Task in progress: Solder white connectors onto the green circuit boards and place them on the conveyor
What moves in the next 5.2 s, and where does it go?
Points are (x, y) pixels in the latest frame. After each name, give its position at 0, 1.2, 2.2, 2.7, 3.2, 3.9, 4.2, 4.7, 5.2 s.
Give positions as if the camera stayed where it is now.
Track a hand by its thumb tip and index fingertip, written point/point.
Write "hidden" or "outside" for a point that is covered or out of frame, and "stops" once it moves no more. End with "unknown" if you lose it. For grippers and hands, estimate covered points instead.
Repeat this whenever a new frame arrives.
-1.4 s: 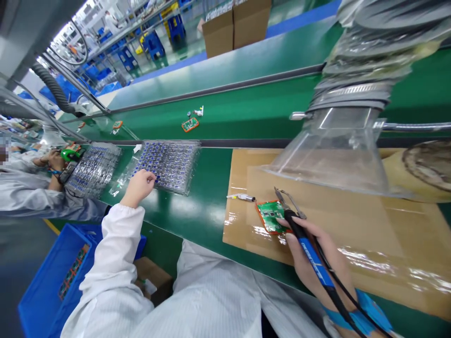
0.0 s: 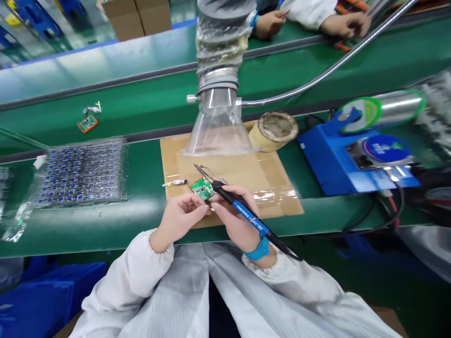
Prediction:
blue and black soldering iron: (242, 209) (231, 209) (233, 207) (255, 209) (248, 214) (246, 216) (245, 216) (251, 216) (254, 218)
left hand: (212, 207)/(205, 211) (202, 206)/(198, 214) (205, 202)/(204, 207) (191, 197)/(190, 205) stops
right hand: (211, 203)/(221, 190) (213, 204)/(218, 191) (207, 201)/(215, 192) (230, 202)/(232, 193) (224, 208)/(226, 204) (223, 209)/(225, 206) (222, 209)/(224, 206) (224, 209)/(227, 205) (228, 211)/(231, 205)

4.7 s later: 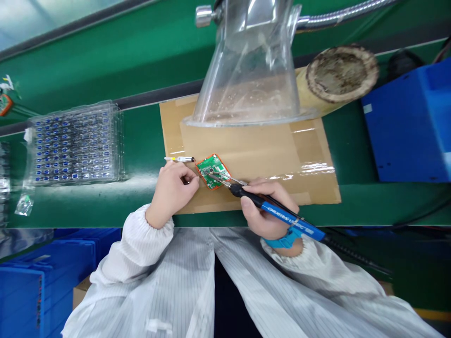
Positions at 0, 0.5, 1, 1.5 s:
blue and black soldering iron: (273, 209) (277, 211) (407, 176) (351, 196)
green circuit board in orange housing: (213, 171) (213, 171) (196, 181) (109, 68)
left hand: (194, 178)/(193, 187) (194, 178)/(193, 187) (181, 181)/(173, 187) (105, 92)/(106, 91)
right hand: (238, 197)/(242, 193) (243, 198)/(247, 192) (364, 149)/(376, 137) (318, 171)/(338, 155)

